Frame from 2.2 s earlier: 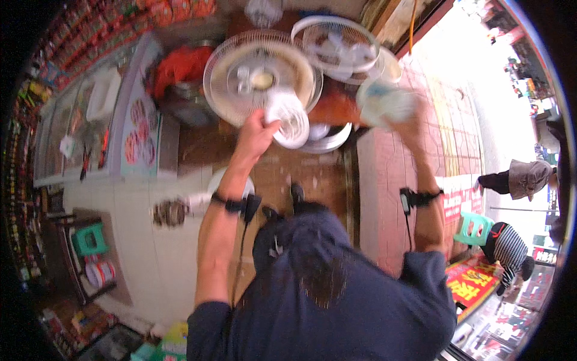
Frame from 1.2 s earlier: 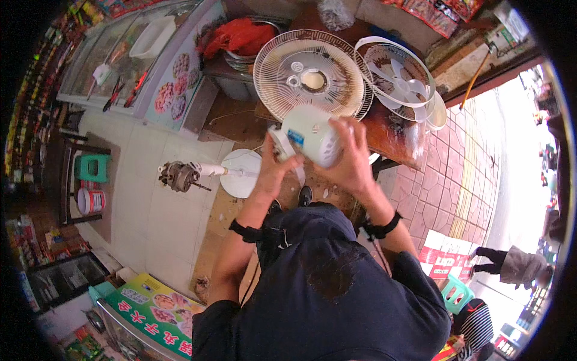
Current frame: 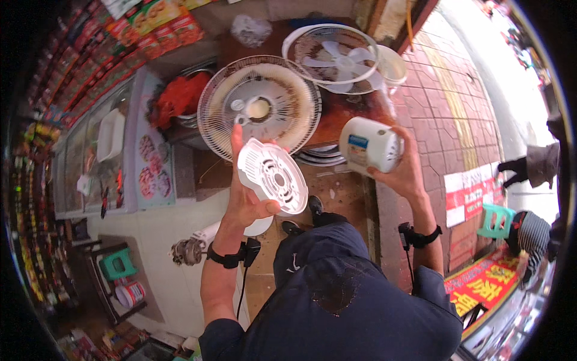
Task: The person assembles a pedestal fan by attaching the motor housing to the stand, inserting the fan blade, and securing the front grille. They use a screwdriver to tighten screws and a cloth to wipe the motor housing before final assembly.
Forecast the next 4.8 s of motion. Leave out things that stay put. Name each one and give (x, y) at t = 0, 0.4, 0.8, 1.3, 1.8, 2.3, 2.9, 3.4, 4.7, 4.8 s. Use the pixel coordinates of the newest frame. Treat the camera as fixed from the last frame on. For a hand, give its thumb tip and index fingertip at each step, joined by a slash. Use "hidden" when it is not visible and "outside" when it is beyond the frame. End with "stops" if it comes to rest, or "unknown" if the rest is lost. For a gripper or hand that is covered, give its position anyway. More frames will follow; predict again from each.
white motor housing with blue label: (371, 146) (373, 179) (393, 118) (386, 127) (383, 130) (402, 123) (354, 123) (258, 210) (162, 253) (166, 251)
round white vented motor cover: (273, 178) (361, 220) (345, 132) (336, 142) (337, 144) (353, 136) (298, 176) (258, 287) (203, 278) (205, 276)
left hand: (283, 209)/(251, 129) (338, 203)/(337, 202) (336, 145)/(336, 142) (329, 151)/(328, 150) (329, 151)/(328, 151) (339, 129)/(338, 126) (264, 177)/(268, 171) (237, 253)/(245, 228) (174, 268)/(164, 264) (175, 265)/(165, 261)
right hand: (374, 170)/(394, 130) (374, 193)/(394, 162) (391, 138)/(406, 112) (386, 137)/(392, 110) (381, 142)/(384, 113) (403, 124)/(413, 95) (384, 110)/(357, 104) (266, 183)/(250, 189) (195, 239)/(192, 227) (198, 237)/(196, 225)

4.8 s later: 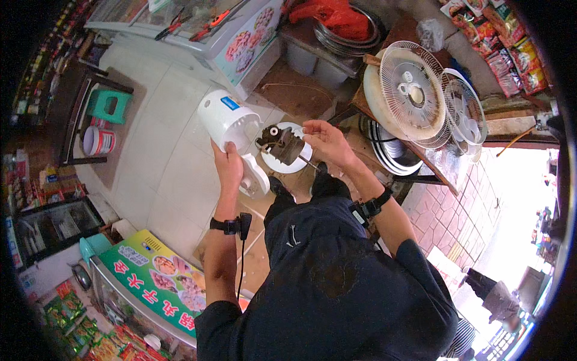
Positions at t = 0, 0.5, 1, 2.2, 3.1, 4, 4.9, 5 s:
white motor housing with blue label: (229, 120) (242, 128) (259, 134) (252, 134) (278, 140) stops
round white vented motor cover: (253, 178) (265, 184) (259, 204) (217, 196) (225, 186) (213, 194) (258, 232) (262, 235)
left hand: (229, 143)/(215, 131) (243, 151)/(221, 140) (252, 167)/(225, 151) (207, 151)/(197, 146) (231, 143)/(225, 140) (207, 155)/(211, 151) (252, 197)/(255, 200) (259, 200)/(259, 203)
right hand: (305, 137)/(304, 123) (275, 119)/(276, 109) (271, 136)/(261, 116) (290, 176)/(284, 180) (300, 183)/(292, 169) (332, 180)/(333, 185) (430, 130)/(430, 133) (443, 126)/(442, 130)

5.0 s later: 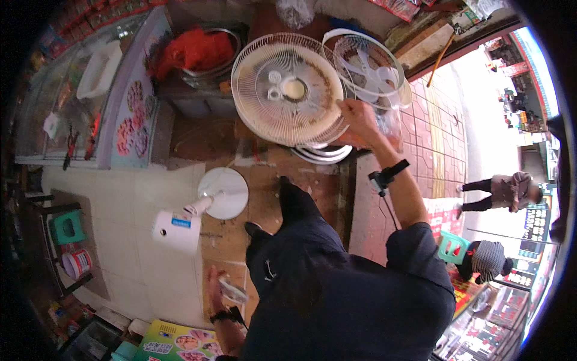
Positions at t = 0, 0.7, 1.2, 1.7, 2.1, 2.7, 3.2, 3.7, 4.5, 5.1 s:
round white vented motor cover: (233, 291) (294, 256) (322, 239) (314, 205) (290, 170) (276, 227) (249, 250) (236, 223) (219, 236) (225, 231)
left hand: (211, 265)/(216, 264) (265, 228)/(258, 235) (282, 219)/(274, 230) (272, 203)/(268, 208) (248, 197)/(252, 173) (274, 246)/(267, 244) (257, 269)/(245, 262) (258, 244)/(240, 238) (216, 252)/(202, 240) (171, 248)/(148, 232)
right hand: (338, 105)/(341, 108) (356, 38)/(358, 39) (345, 35)/(347, 33) (346, 33)/(347, 31) (308, 38)/(294, 33) (286, 178)/(257, 175) (267, 232)/(245, 222) (253, 224)/(239, 214) (242, 254)/(238, 219) (227, 247)/(236, 208)

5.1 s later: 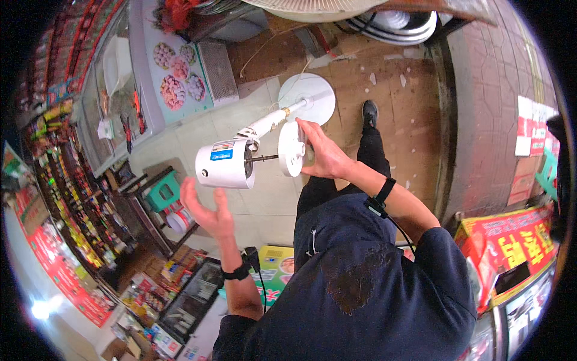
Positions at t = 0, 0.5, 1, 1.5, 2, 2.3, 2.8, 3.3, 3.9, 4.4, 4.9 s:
round white vented motor cover: (291, 149) (272, 157) (262, 160) (255, 157) (250, 162) (250, 164) (250, 164) (254, 163) (252, 161) (251, 162) (247, 164)
left hand: (223, 187)/(194, 179) (220, 175)/(189, 157) (222, 173)/(190, 154) (222, 174)/(190, 154) (220, 174)/(189, 154) (219, 175)/(190, 155) (207, 173)/(193, 152) (207, 168)/(198, 150) (215, 169)/(201, 148) (215, 169)/(203, 146) (213, 174)/(203, 148)
right hand: (299, 167)/(298, 116) (272, 175)/(274, 127) (269, 192)/(264, 137) (264, 187)/(268, 128) (256, 195)/(255, 134) (256, 197)/(256, 134) (255, 196)/(256, 132) (259, 194)/(259, 131) (256, 190)/(253, 131) (253, 192)/(253, 133) (252, 196)/(249, 135)

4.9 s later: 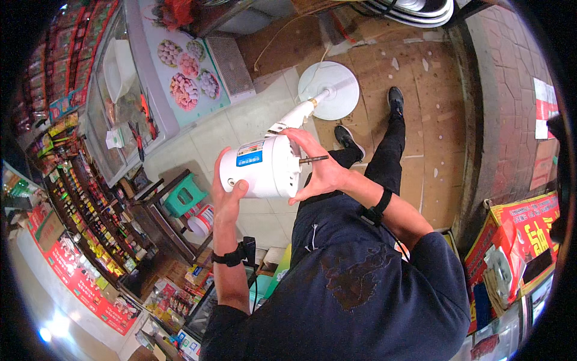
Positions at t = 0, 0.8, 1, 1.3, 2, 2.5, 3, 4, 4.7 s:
white motor housing with blue label: (247, 169) (246, 169) (241, 170) (239, 167) (218, 168) (210, 171) (210, 174) (264, 156) (263, 155)
round white vented motor cover: (286, 165) (285, 164) (283, 167) (283, 164) (273, 163) (268, 167) (272, 168) (300, 148) (299, 144)
left hand: (247, 181)/(228, 149) (244, 180)/(231, 149) (239, 182)/(223, 151) (239, 178)/(228, 148) (213, 182)/(207, 160) (204, 187)/(206, 164) (201, 191)/(210, 163) (257, 162)/(235, 141) (256, 158)/(237, 135)
right hand: (294, 202)/(286, 131) (292, 200)/(288, 130) (290, 199)/(287, 131) (291, 195)/(292, 130) (290, 188)/(292, 137) (285, 188)/(281, 145) (285, 198)/(280, 135) (317, 167)/(313, 126) (304, 148)/(308, 134)

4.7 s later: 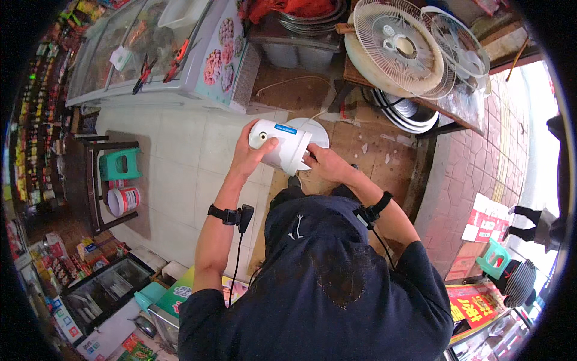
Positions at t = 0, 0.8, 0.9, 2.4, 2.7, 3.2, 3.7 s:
white motor housing with blue label: (275, 143) (320, 155) (318, 156) (283, 182) (304, 167) (304, 156) (316, 151)
round white vented motor cover: (298, 153) (335, 166) (331, 166) hidden (276, 179) (279, 171) (292, 168)
white pedestal fan stand with motor: (308, 137) (302, 144) (301, 143) (304, 148) (308, 145) (298, 134) (291, 142)
left hand: (275, 140)/(260, 119) (291, 145)/(306, 138) (292, 143)/(308, 137) (311, 152)/(312, 164) (316, 145)/(320, 155) (267, 152)/(272, 130) (280, 191)/(272, 135)
right hand: (303, 157)/(306, 151) (334, 131)/(331, 130) (329, 134)/(326, 130) unknown

